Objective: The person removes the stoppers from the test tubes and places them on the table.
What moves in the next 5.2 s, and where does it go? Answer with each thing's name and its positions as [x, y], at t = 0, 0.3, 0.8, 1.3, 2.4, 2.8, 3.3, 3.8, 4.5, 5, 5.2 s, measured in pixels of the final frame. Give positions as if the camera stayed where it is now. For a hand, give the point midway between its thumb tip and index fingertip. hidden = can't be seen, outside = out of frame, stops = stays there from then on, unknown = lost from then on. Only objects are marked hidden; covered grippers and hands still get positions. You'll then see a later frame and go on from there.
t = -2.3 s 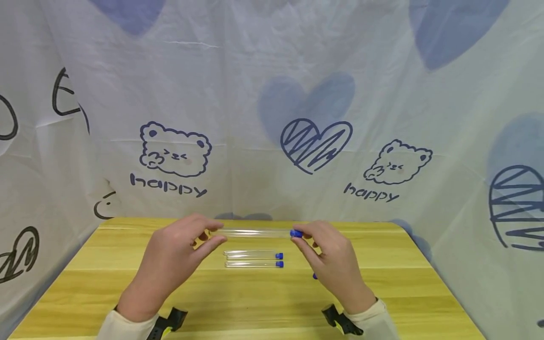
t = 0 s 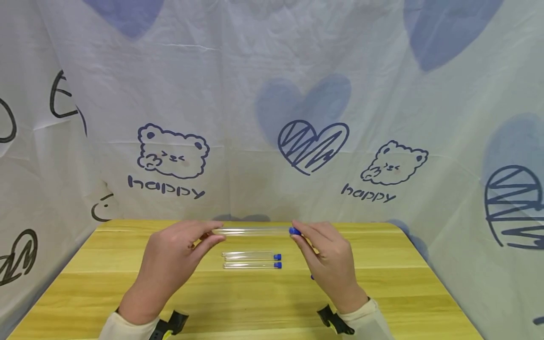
blue stopper: [294, 231] [295, 230] [290, 235] [289, 246] [294, 240] [292, 240] [290, 243] [294, 240] [292, 249] [292, 241] [295, 241]
right hand: [289, 227] [290, 226] [285, 232] [283, 242] [290, 239] [287, 238] [285, 242] [289, 240] [289, 249] [291, 241] [293, 241]

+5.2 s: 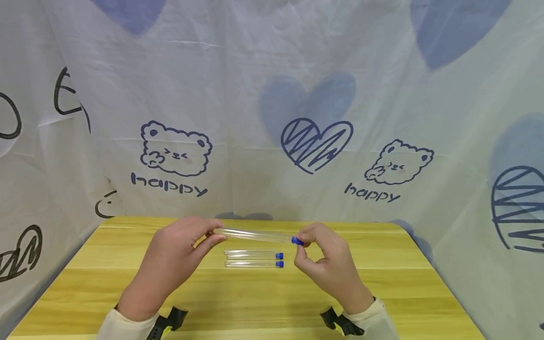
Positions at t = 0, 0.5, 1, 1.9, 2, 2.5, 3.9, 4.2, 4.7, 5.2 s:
clear test tube: [252, 236] [256, 238] [251, 235] [252, 235] [253, 236] [254, 239] [255, 239] [254, 239] [253, 239] [248, 250]
left hand: [225, 232] [228, 234] [223, 230] [225, 230] [225, 231] [225, 235] [224, 237] [223, 236] [222, 237] [223, 244]

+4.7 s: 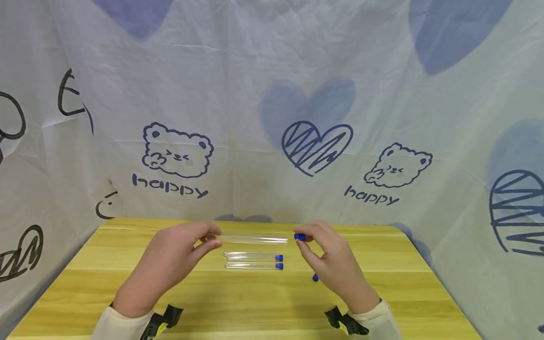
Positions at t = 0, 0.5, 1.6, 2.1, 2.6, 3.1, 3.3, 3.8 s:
clear test tube: [253, 240] [249, 251] [252, 270] stops
left hand: [222, 238] [224, 245] [235, 259] [232, 266] [234, 268] [230, 251] [218, 238] [227, 235]

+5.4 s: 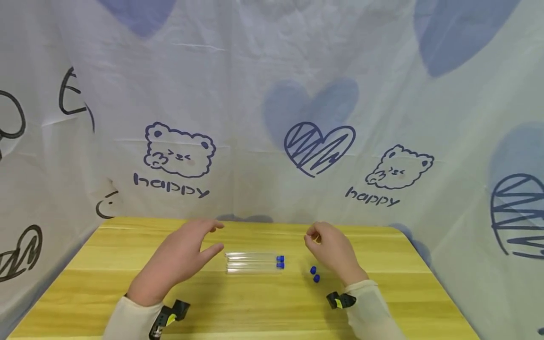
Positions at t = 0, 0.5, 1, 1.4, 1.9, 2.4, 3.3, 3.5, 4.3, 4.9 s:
clear test tube: [253, 259] [253, 259] [253, 259] [253, 259] [253, 259] [253, 259] [252, 257] [252, 255] [254, 240] [258, 232]
blue stopper: [280, 259] [280, 259] [280, 259] [280, 259] [280, 259] [280, 259] [280, 259] [280, 257] [293, 242] [299, 232]
right hand: [303, 236] [294, 236] [295, 239] [290, 244] [282, 250] [279, 254] [278, 254] [278, 253] [290, 239] [294, 231]

